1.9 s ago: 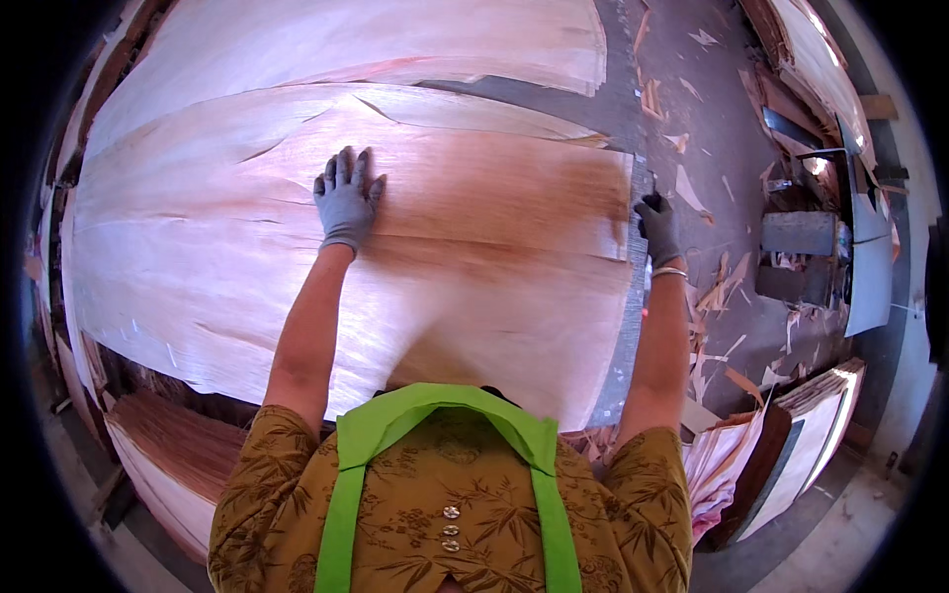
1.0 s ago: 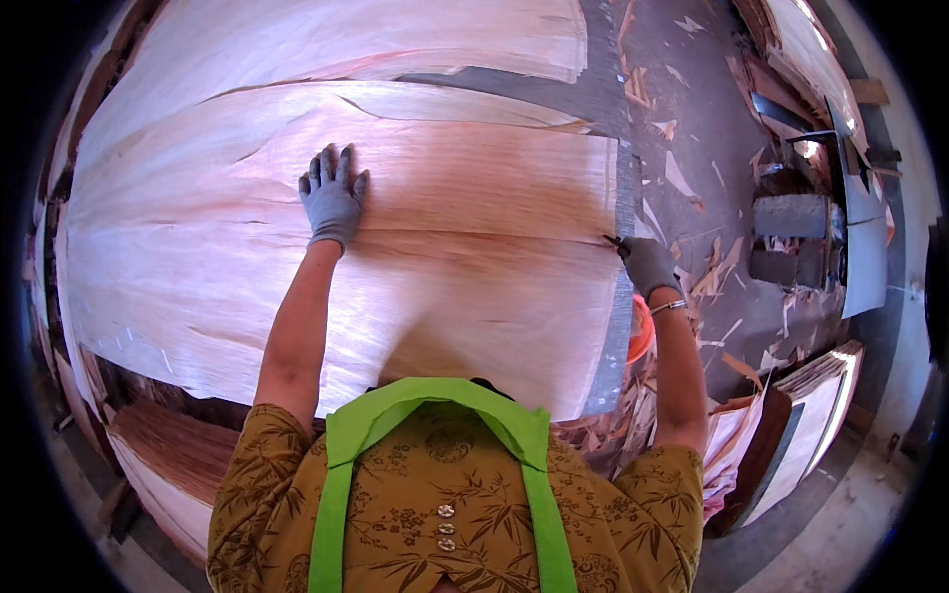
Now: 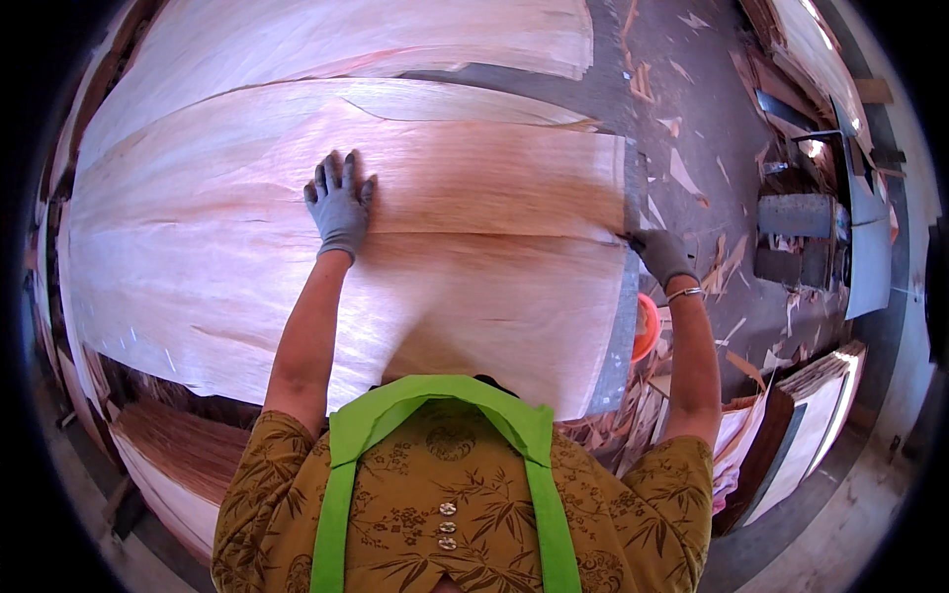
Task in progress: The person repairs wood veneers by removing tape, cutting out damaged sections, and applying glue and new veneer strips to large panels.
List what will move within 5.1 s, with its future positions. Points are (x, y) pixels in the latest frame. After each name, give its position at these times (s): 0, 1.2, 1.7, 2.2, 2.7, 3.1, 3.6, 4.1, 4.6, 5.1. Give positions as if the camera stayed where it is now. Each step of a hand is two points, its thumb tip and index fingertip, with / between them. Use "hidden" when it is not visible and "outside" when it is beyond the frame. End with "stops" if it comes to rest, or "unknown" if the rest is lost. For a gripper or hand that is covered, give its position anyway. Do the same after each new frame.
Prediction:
black utility knife: (630, 239) (342, 192) (332, 194) (403, 163) (584, 139) (672, 162) (383, 202) (346, 193) (376, 215) (469, 228)
left hand: (370, 181)/(350, 153) (323, 202)/(291, 173) (328, 202)/(302, 171) (325, 205)/(320, 176) (320, 206)/(316, 174) (326, 204)/(317, 174) (313, 211)/(281, 193) (330, 208)/(311, 189) (363, 218)/(346, 189) unknown
right hand: (632, 241)/(633, 236) (353, 193)/(358, 187) (348, 188)/(353, 185) (416, 158)/(425, 155) (594, 140)/(598, 137) (667, 172)/(665, 157) (388, 218)/(398, 209) (354, 201)/(365, 191) (385, 220)/(393, 216) (490, 231)/(491, 232)

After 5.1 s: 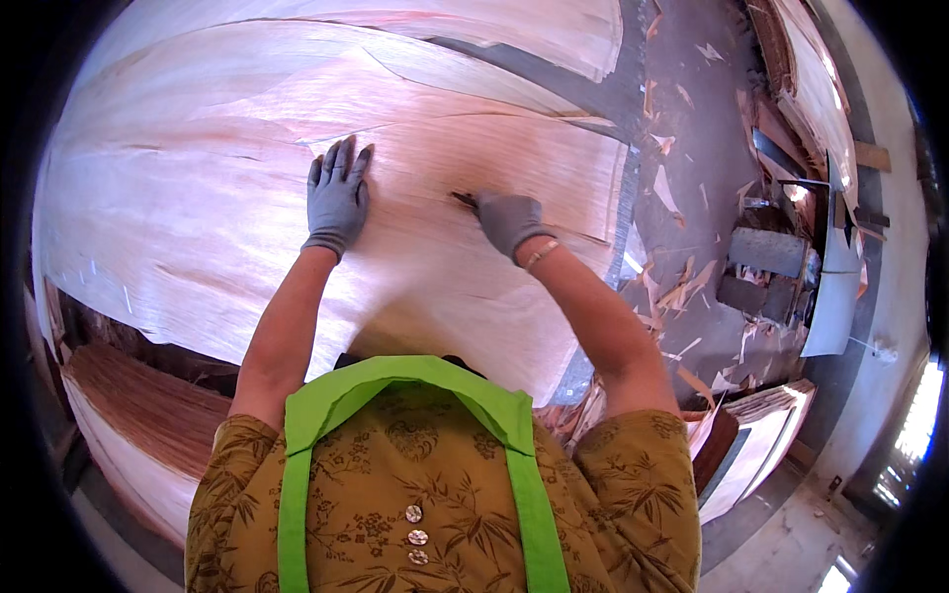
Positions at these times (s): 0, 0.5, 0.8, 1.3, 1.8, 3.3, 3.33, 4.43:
black utility knife: (466, 200) (569, 229) (647, 266) (494, 158) (492, 165) (493, 164) stops
veneer patch sheet: (489, 166) (489, 166) (489, 166) (489, 166) (489, 166) (489, 166) (489, 166) (445, 163)
jagged veneer offcut: (334, 89) (334, 89) (334, 89) (334, 89) (312, 88) (319, 77) (320, 78) (202, 412)
right hand: (486, 207)/(486, 208) (581, 233)/(579, 229) (651, 265)/(652, 262) (503, 165)/(510, 161) (500, 165)/(510, 164) (500, 164)/(509, 167) (501, 163)/(509, 167) (499, 161)/(510, 158)

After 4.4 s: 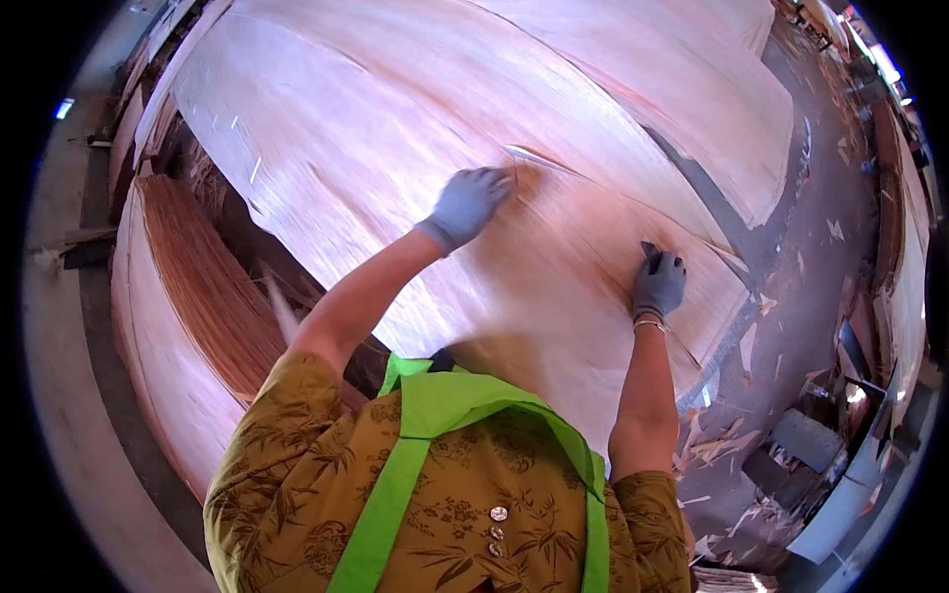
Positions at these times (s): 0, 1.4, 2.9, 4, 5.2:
black utility knife: (649, 254) (660, 398) (697, 403) (786, 525) (722, 464)
long white tape strip: hidden hidden (693, 389) (748, 453) (702, 443)
veneer patch sheet: (615, 237) (662, 247) stops
left hand: (494, 200)/(508, 187) (251, 326)/(245, 324) (593, 470)/(608, 462) (702, 439)/(705, 430) (715, 466)/(714, 461)
right hand: (651, 258)/(661, 260) (656, 398)/(662, 392) (694, 411)/(699, 409) (790, 522)/(788, 523) (715, 471)/(710, 466)

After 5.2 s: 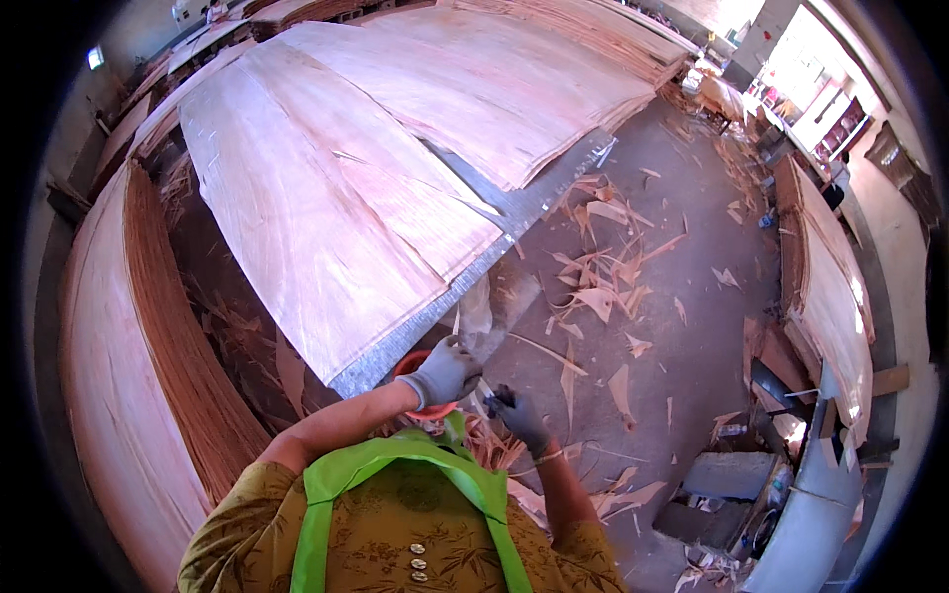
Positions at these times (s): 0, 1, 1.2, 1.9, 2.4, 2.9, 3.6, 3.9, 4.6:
black utility knife: (501, 397) (540, 434) (599, 386) (460, 378) (453, 375) (278, 412) (268, 322) (370, 369) (266, 233)
long white tape strip: (480, 385) (472, 429) (536, 398) (482, 378) (269, 573) (343, 484) (244, 307) (288, 311) (284, 248)
left hand: (476, 382)/(474, 376) (430, 423)/(435, 420) (420, 411)/(414, 403) (422, 381)/(412, 381) outside (267, 446)/(261, 445) (191, 286)/(188, 276) (211, 247)/(210, 240) (259, 213)/(262, 208)
right hand: (490, 403)/(486, 400) (533, 437)/(532, 440) (614, 357)/(600, 362) (449, 377)/(444, 377) (459, 368)/(457, 375) (277, 422)/(266, 402) (257, 330)/(260, 332) (360, 369)/(362, 372) (267, 231)/(269, 228)

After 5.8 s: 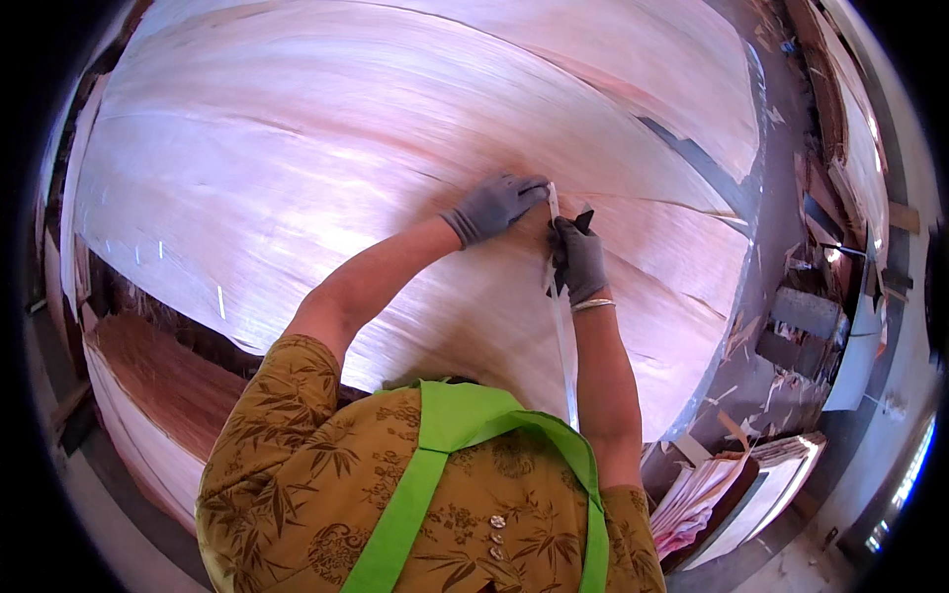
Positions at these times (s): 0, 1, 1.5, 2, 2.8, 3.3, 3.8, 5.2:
black utility knife: (575, 234) (611, 330) (659, 242) (697, 326) (679, 347) (712, 343) (697, 361) (735, 258)
long white tape strip: (564, 326) (567, 352) (614, 329) (606, 359) (618, 364) (647, 393) (649, 389) (686, 318)
left hand: (531, 208)/(543, 195) (600, 272)/(620, 267) (619, 209)/(644, 205) (676, 277)/(692, 277) (678, 295)/(691, 302) (703, 311)/(709, 311) (717, 254)/(730, 248) (719, 235)/(728, 226)
right hand: (560, 219)/(553, 226) (600, 314)/(595, 319) (646, 221)/(643, 226) (695, 305)/(692, 311) (676, 331)/(670, 334) (715, 323)/(712, 324) (701, 340)/(697, 344) (733, 235)/(731, 240)

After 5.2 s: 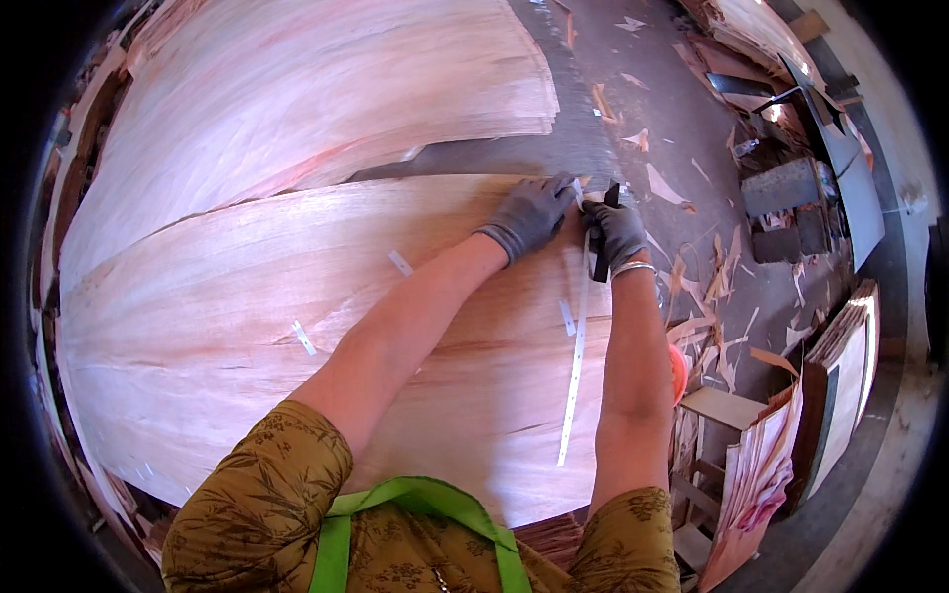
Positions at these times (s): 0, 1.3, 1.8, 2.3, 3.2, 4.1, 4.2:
black utility knife: (607, 222) (543, 276) (609, 380) (564, 412) (286, 382) (321, 507) (321, 507)
long white tape strip: (578, 341) (524, 370) (582, 360) (532, 449) (318, 443) hidden hidden
left hand: (562, 213)/(569, 192) (504, 233)/(520, 215) (569, 359)/(565, 354) (515, 378)/(531, 357) (257, 388)/(249, 370) (159, 442)/(145, 434) (156, 448)/(144, 442)
right hand: (586, 197)/(588, 205) (524, 283)/(525, 291) (590, 351)/(592, 363) (544, 396)/(543, 405) (265, 366)/(270, 375) (306, 505)/(321, 496) (293, 509)/(307, 503)

